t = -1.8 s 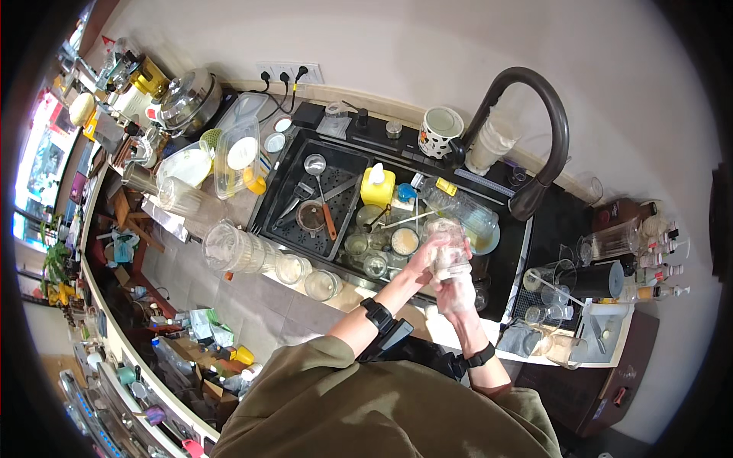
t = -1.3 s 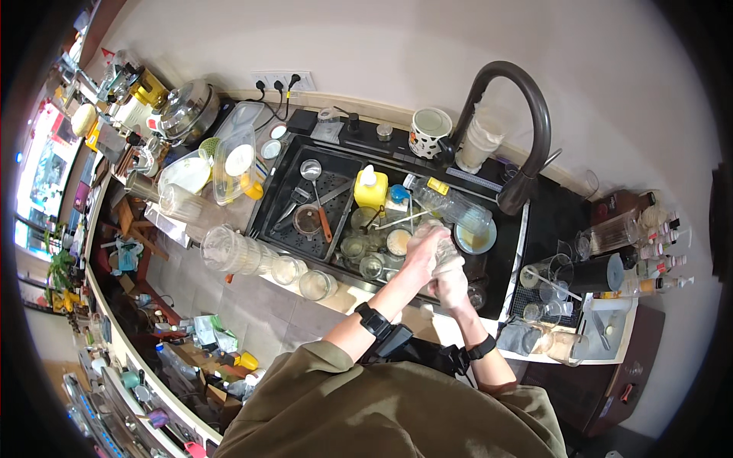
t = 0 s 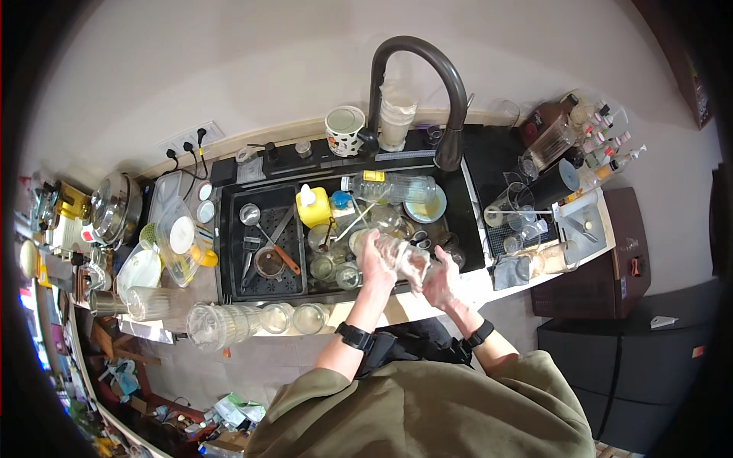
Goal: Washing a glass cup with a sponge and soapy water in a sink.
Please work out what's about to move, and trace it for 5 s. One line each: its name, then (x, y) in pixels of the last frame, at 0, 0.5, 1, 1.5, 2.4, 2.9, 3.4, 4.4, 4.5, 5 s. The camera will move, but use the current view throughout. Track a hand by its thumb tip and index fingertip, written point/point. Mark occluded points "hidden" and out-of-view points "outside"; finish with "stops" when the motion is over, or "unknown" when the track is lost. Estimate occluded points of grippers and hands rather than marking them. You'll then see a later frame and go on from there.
small clear glass cup: (392, 254) (416, 254) (418, 241) (410, 259) (406, 247) (404, 249) (380, 252) (387, 273) (388, 272) (394, 270)
soapy brown sponge: (419, 268) (438, 262) (439, 234) (429, 231) (416, 233) (415, 234) (448, 240) (486, 238) (486, 238) (487, 247)
left hand: (376, 230)/(376, 232) (436, 256)/(416, 235) (429, 265)/(425, 250) (428, 255)/(421, 254) (423, 250)/(409, 233) (420, 256)/(407, 239) (396, 264)/(382, 242) (386, 284)/(393, 261) (389, 281)/(394, 260) (403, 270)/(397, 258)
right hand: (433, 248)/(410, 254) (420, 243)/(413, 245) (425, 229)/(425, 235) (419, 222)/(418, 233) (406, 231)/(410, 228) (406, 226)/(412, 231) (459, 215)/(456, 230) (499, 210)/(501, 215) (498, 211)/(500, 215) (492, 215)/(495, 218)

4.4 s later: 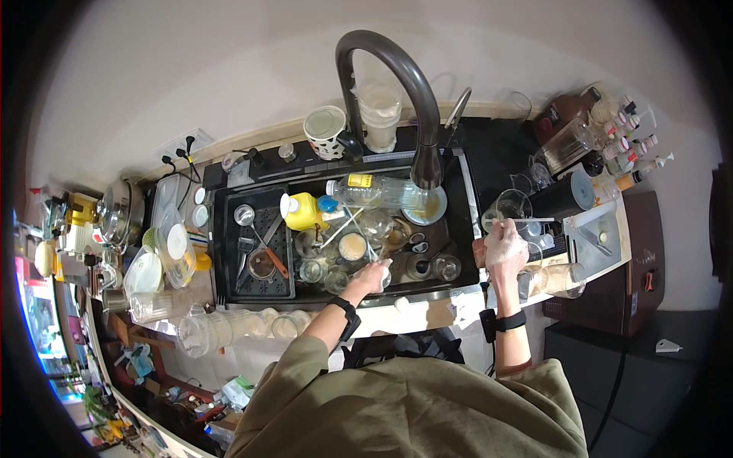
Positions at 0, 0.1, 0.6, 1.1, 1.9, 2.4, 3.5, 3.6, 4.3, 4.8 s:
soapy brown sponge: (481, 252) (481, 253) (482, 262) (432, 262) (427, 247) (402, 264) (406, 249) (406, 248) (411, 264) (405, 255)
tall clear glass cup: (507, 211) (507, 211) (499, 214) (389, 231) (351, 237) (368, 240) (391, 231) (392, 231) (398, 246) (391, 242)
white straw: (523, 220) (523, 220) (507, 229) (403, 233) (375, 250) (358, 270) stops
left hand: (379, 286)/(389, 262) (382, 283)/(390, 261) (397, 273)/(392, 259) (390, 228)/(396, 225) (332, 222)/(340, 224) (361, 220)/(372, 225) (370, 226)/(395, 212) (372, 225)/(397, 211) (383, 231)/(398, 223) (367, 235)/(394, 223)
right hand: (498, 223)/(501, 227) (498, 223)/(500, 227) (490, 228)/(495, 229) (435, 225)/(420, 241) (431, 233)/(426, 231) (388, 264)/(379, 259) (377, 226)/(380, 210) (377, 227)/(379, 210) (376, 250)/(380, 226) (383, 250)/(384, 232)

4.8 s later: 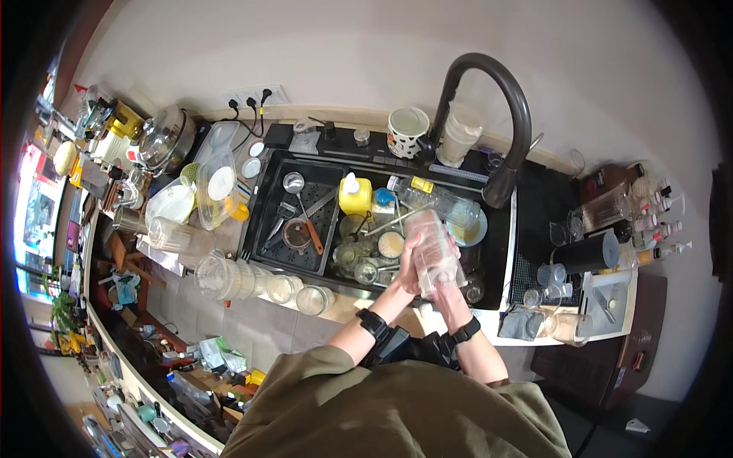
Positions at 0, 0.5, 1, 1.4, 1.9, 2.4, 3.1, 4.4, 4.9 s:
soapy brown sponge: (441, 266) (440, 268) (453, 266) (474, 249) (467, 238) (464, 236) (466, 253) hidden hidden
left hand: (422, 233)/(446, 231) (425, 220)/(429, 226) (455, 246)/(424, 214) (441, 254)/(438, 226) (442, 273)/(438, 235) (451, 270)/(436, 230) (420, 226)/(426, 227) (436, 229)/(443, 233) (428, 234)/(442, 235)
right hand: (422, 255)/(428, 239) (445, 249)/(434, 239) (458, 235)/(443, 233) (485, 231)/(467, 237) (465, 226)/(463, 235) (463, 224)/(466, 230) (485, 243)/(469, 246) unknown

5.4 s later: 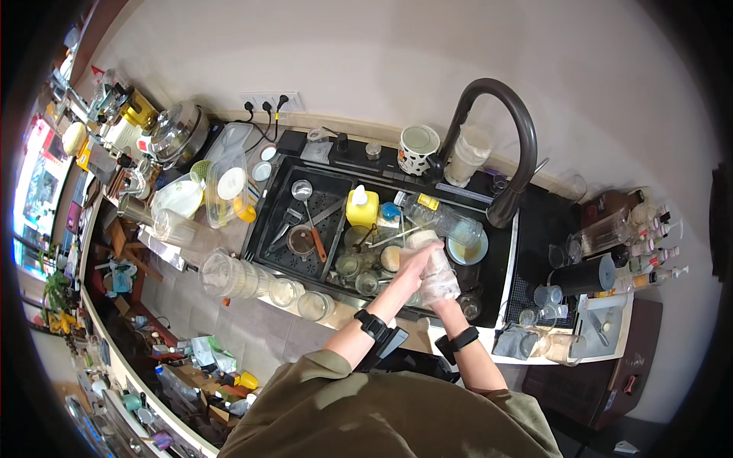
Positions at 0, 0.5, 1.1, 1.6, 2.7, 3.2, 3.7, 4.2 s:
soapy brown sponge: (440, 286) (443, 284) (449, 283) (457, 279) (458, 255) (456, 256) (479, 242) (487, 192)
tall clear glass cup: (432, 266) (434, 266) (415, 258) (440, 271) (434, 286) (428, 283) (428, 275) (417, 267)
left hand: (441, 243)/(438, 246) (429, 242)/(440, 245) (404, 234)/(395, 233) (452, 293)/(452, 253) (449, 277)/(451, 278) (450, 281)/(446, 270) (448, 281)/(429, 249) (433, 271)/(422, 250)
right hand: (416, 266)/(419, 245) (417, 268)/(422, 249) (459, 269)/(444, 263) (456, 254)/(446, 254) (458, 241)/(454, 251) (451, 242)/(449, 254) (500, 232)/(491, 232) (495, 194)/(491, 191)

